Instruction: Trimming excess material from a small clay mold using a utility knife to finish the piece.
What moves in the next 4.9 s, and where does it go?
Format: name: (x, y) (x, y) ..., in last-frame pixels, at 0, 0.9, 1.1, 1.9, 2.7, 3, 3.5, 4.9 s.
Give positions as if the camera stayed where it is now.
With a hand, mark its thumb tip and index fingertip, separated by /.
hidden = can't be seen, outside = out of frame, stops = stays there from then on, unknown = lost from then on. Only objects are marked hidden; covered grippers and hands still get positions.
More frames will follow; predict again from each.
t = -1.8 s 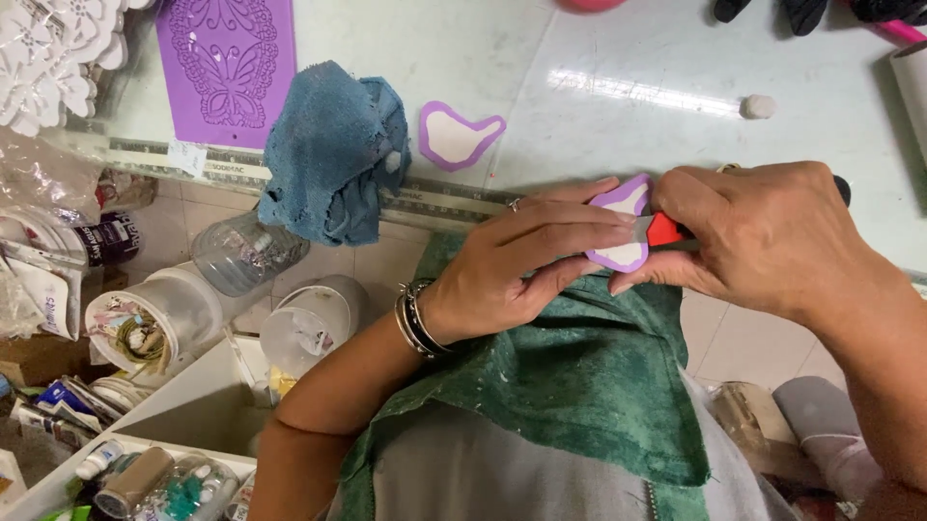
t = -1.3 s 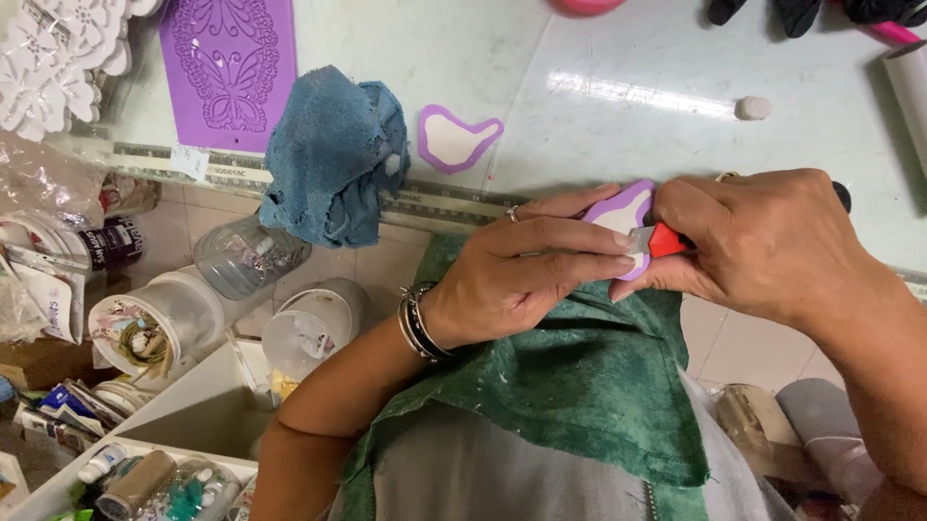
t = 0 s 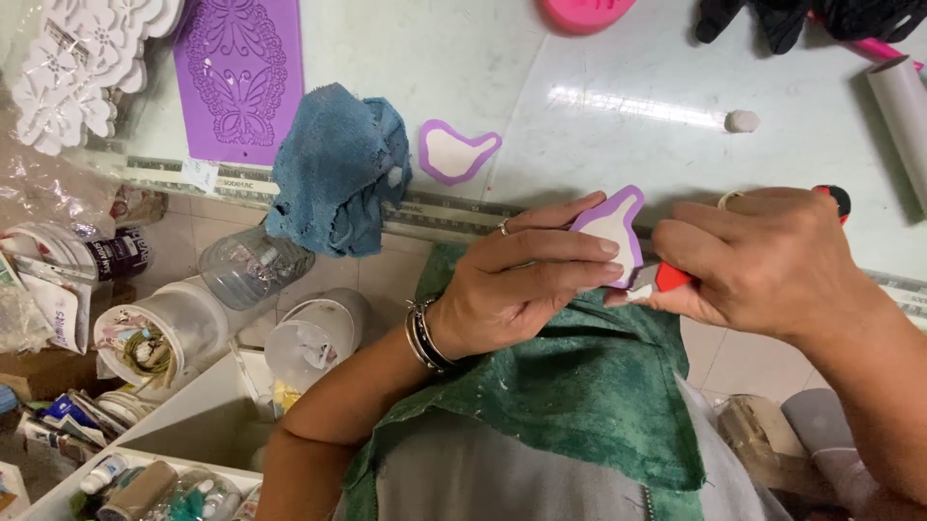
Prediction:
small purple mold filled with white clay: (608, 239) (575, 208) (576, 207) (589, 243) (612, 253) (614, 254) (607, 246) (586, 183)
red utility knife: (687, 274) (806, 121) (799, 127) (679, 288) (692, 289) (695, 278) (696, 240) (741, 254)
small lump of scrap clay: (740, 122) (733, 120) (731, 123) (755, 121) (755, 121) (755, 121) (755, 121) (679, 231)
left hand: (598, 286)/(610, 273) (593, 239)/(586, 172) (592, 227)/(588, 165) (587, 248)/(587, 185) (595, 267)/(602, 226) (600, 271)/(603, 232) (578, 255)/(591, 223) (677, 269)/(690, 204)
right hand: (615, 304)/(692, 261) (731, 124)/(773, 96) (754, 114)/(744, 101) (622, 289)/(600, 265) (665, 266)/(635, 245) (631, 261)/(638, 248) (710, 258)/(672, 210) (701, 273)/(721, 216)

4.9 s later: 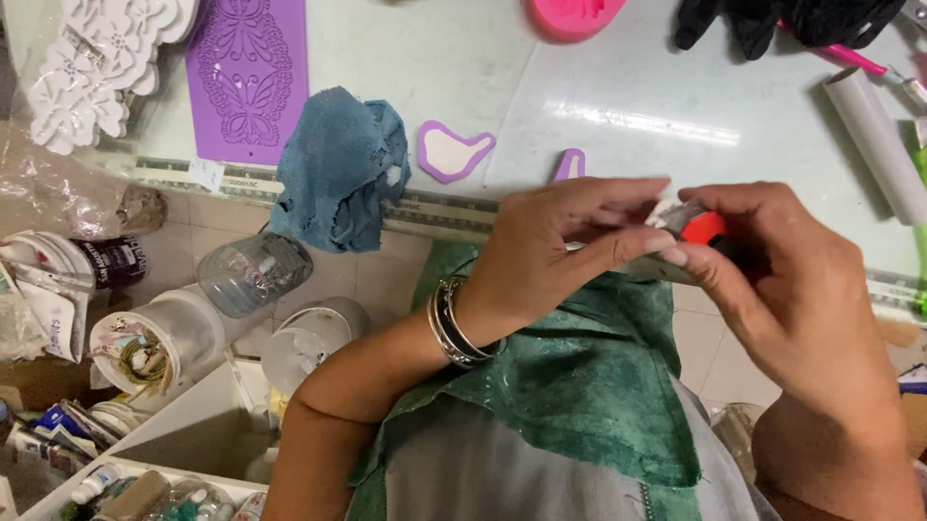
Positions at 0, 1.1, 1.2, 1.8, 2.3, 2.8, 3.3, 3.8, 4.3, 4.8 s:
small purple mold filled with white clay: (569, 169) (569, 169) (569, 169) (569, 169) (569, 169) (569, 169) (569, 169) (569, 169) (569, 169) (555, 210)
red utility knife: (717, 237) (696, 312) (691, 314) (677, 322) (683, 329) (671, 310) (687, 243) (703, 192) (730, 188) (703, 177)
small lump of scrap clay: (659, 216) (650, 219) (646, 216) (629, 219) hidden hidden hidden (600, 140) (642, 163) (662, 138)
left hand: (656, 247)/(667, 188) (657, 243)/(669, 200) (650, 234)/(661, 198) (645, 222)/(648, 206) (613, 153)/(622, 140) (574, 144)/(610, 139) (572, 128)/(589, 139) (570, 113)/(590, 94) (621, 175)/(625, 124) (551, 232)/(569, 171)
right hand: (681, 256)/(698, 203) (698, 237)/(648, 267) (692, 239)/(645, 279) (681, 250)/(626, 278) (686, 260)/(623, 280) (670, 249)/(625, 248) (690, 257)/(671, 225) (658, 189)/(662, 163) (647, 173)/(663, 143) (697, 172)/(673, 140)

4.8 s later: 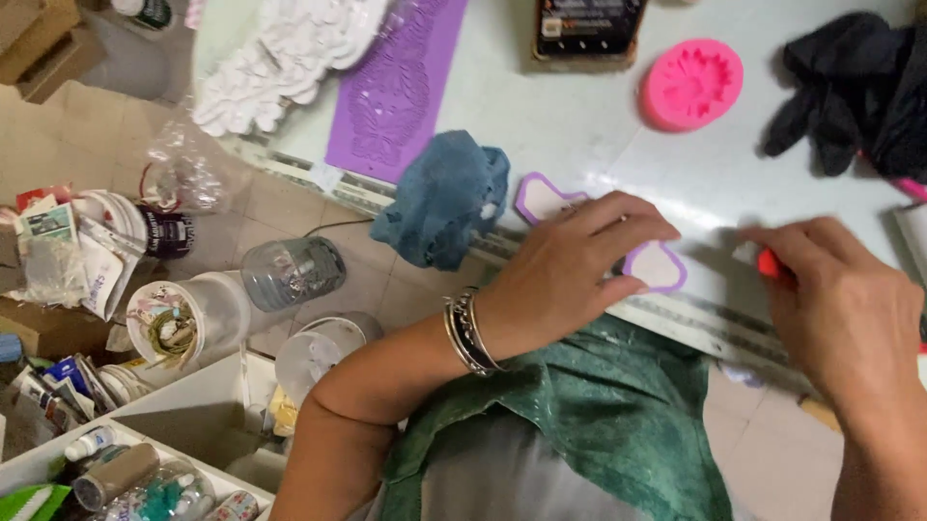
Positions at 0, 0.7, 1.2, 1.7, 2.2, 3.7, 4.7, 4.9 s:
small purple mold filled with white clay: (652, 266) (661, 289) (664, 290) (667, 288) (665, 284) (670, 279) stops
red utility knife: (778, 266) (766, 313) (742, 299) (723, 288) (720, 292) (714, 299) (707, 309) (706, 312)
small lump of scrap clay: (751, 226) (773, 206) stops
left hand: (637, 286)/(672, 235) (674, 302)/(683, 258) (663, 306)/(674, 254) (668, 301)/(663, 281) (670, 288)/(674, 287) stops
right hand: (772, 261)/(753, 229) (727, 324)/(757, 273) (725, 306)/(749, 272) (716, 292)/(730, 265) (713, 296)/(725, 269) (709, 304)/(721, 279) (704, 312)/(712, 286) (699, 320)/(711, 291)

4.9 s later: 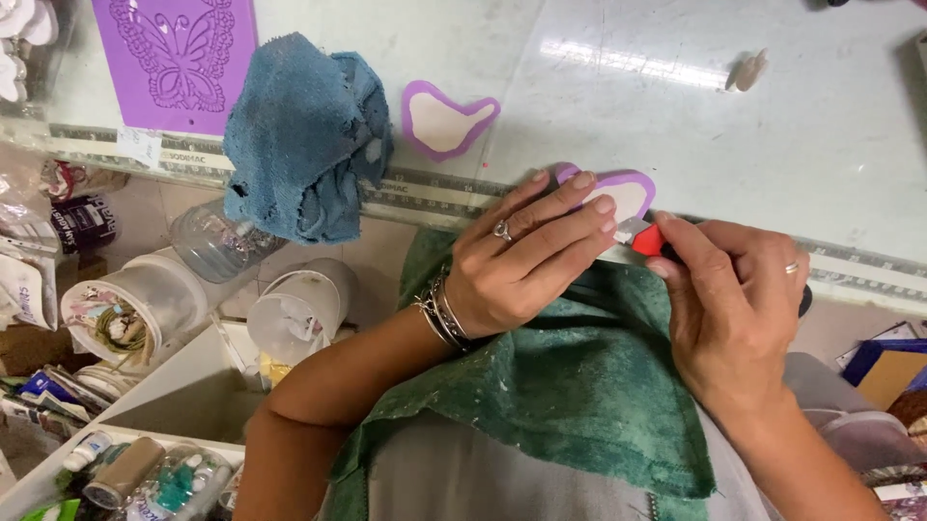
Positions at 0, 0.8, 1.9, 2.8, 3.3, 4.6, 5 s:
red utility knife: (662, 243) (705, 249) (690, 216) (767, 191) (658, 299) (721, 290) (676, 273)
left hand: (610, 228)/(616, 223) (600, 265)/(582, 267) (581, 221)/(575, 216) (600, 238)/(599, 235) (594, 248)/(590, 243) (600, 283)/(587, 275) (614, 203)/(597, 210)
right hand: (654, 255)/(667, 214) (687, 266)/(726, 219) (616, 232)/(652, 194) (683, 184)/(710, 159) (630, 277)/(621, 215) (697, 309)/(730, 245) (676, 293)/(686, 248)

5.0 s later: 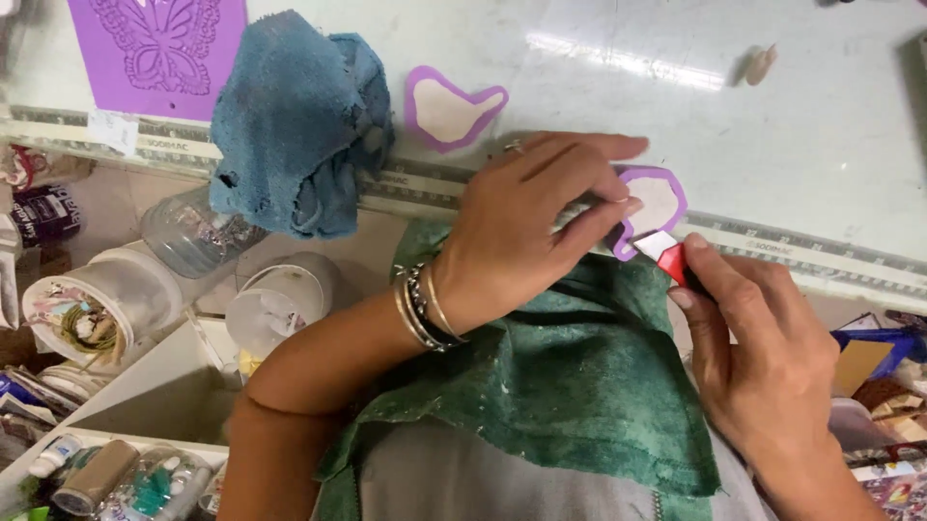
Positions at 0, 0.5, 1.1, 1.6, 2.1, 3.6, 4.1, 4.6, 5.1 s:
red utility knife: (684, 269) (696, 264) (682, 263) (684, 257) (683, 252) (669, 251) (691, 250) (697, 283) (716, 264)
left hand: (629, 199)/(612, 206) (631, 207)/(605, 214) (635, 224)/(640, 215) (637, 232)/(613, 250) (632, 229)/(611, 252) (621, 230)/(602, 237) (621, 232)/(599, 240) (646, 282)/(650, 259) (615, 213)/(599, 226)
right hand: (683, 289)/(694, 244) (693, 283)/(710, 238) (684, 277)/(699, 240) (686, 272)/(700, 234) (687, 266)/(701, 227) (677, 265)/(687, 227) (695, 265)/(706, 225) (688, 308)/(691, 253) (699, 271)/(715, 235)

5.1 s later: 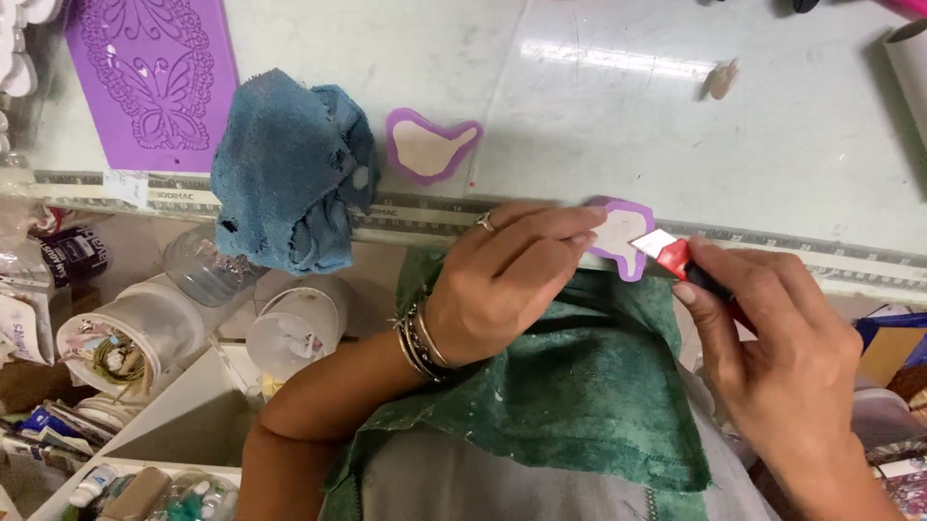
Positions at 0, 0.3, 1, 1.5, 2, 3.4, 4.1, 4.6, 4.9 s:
red utility knife: (698, 276) (690, 267) (676, 252) (671, 245) (666, 238) (681, 248) (734, 232) (798, 195) (798, 195)
left hand: (591, 235)/(574, 249) (598, 234)/(586, 242) (598, 233)/(608, 213) (596, 231)/(621, 198) (593, 232)/(619, 201) (635, 249)/(639, 210) (590, 239)/(609, 219) (593, 223)/(587, 222) (588, 226)/(588, 207)
right hand: (682, 283)/(694, 248) (678, 278)/(691, 238) (680, 265)/(684, 229) (675, 256)/(680, 222) (665, 252)/(670, 212) (663, 251)/(691, 219) (717, 237)/(746, 197) (622, 209)/(626, 194) (723, 82)/(734, 102)

